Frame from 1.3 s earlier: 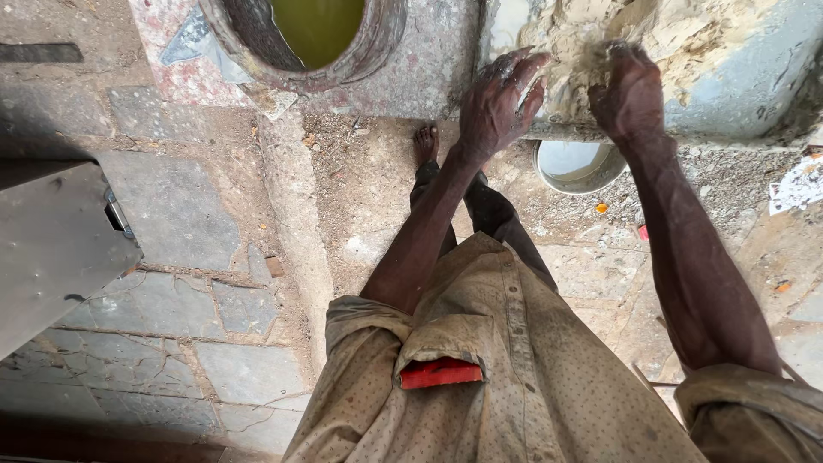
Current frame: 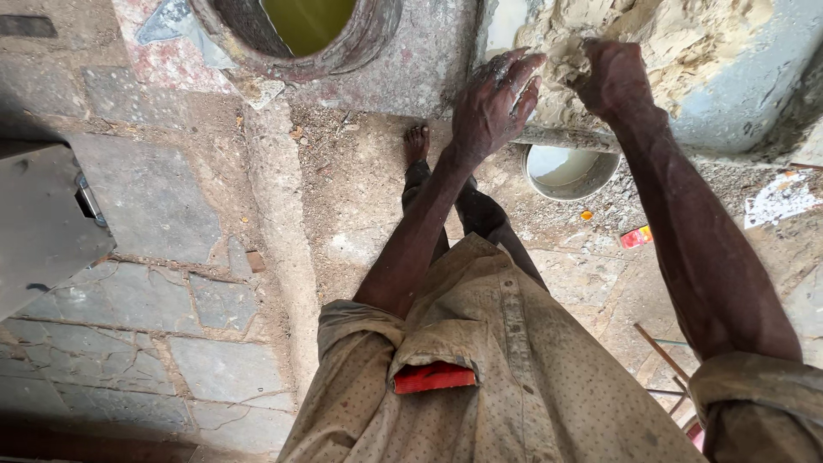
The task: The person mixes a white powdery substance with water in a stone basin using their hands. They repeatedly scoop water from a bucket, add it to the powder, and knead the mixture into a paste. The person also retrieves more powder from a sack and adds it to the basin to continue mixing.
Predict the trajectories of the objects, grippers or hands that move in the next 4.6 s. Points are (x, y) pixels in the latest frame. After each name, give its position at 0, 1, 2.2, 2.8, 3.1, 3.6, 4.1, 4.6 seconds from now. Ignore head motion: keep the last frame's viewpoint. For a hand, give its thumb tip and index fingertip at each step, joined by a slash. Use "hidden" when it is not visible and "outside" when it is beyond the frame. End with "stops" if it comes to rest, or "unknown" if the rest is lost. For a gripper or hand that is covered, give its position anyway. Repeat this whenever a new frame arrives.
cream-colored lumpy paste: (630, 36) (632, 46) (630, 24) (628, 40) (629, 34) (640, 31) (645, 26) (637, 27)
right hand: (569, 73)/(582, 53) (596, 27)/(603, 0) (575, 45)/outside outside outside (632, 36)/(686, 12) (610, 57)/(701, 8) (599, 66)/(663, 19)

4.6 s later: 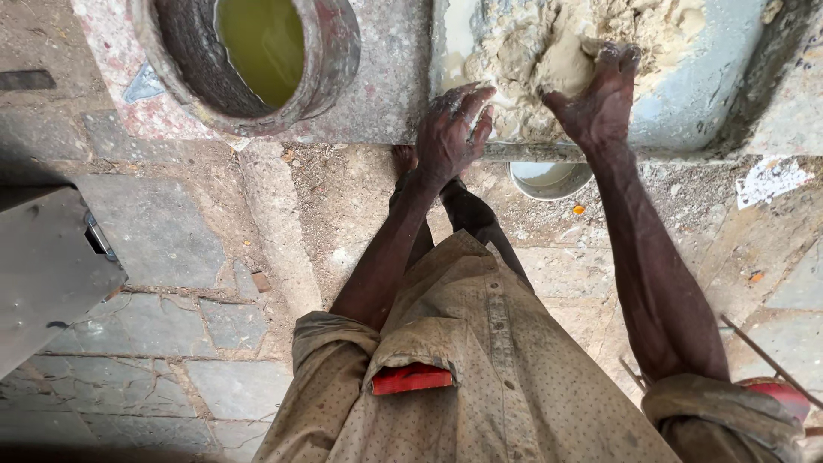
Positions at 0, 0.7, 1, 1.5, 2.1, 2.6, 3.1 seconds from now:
right hand: (545, 92)/(600, 44) (606, 55)/(599, 37) (589, 39)/(594, 24) (594, 46)/(593, 36) (631, 27)/(623, 11) (550, 99)/(566, 52) (585, 71)/(582, 24)

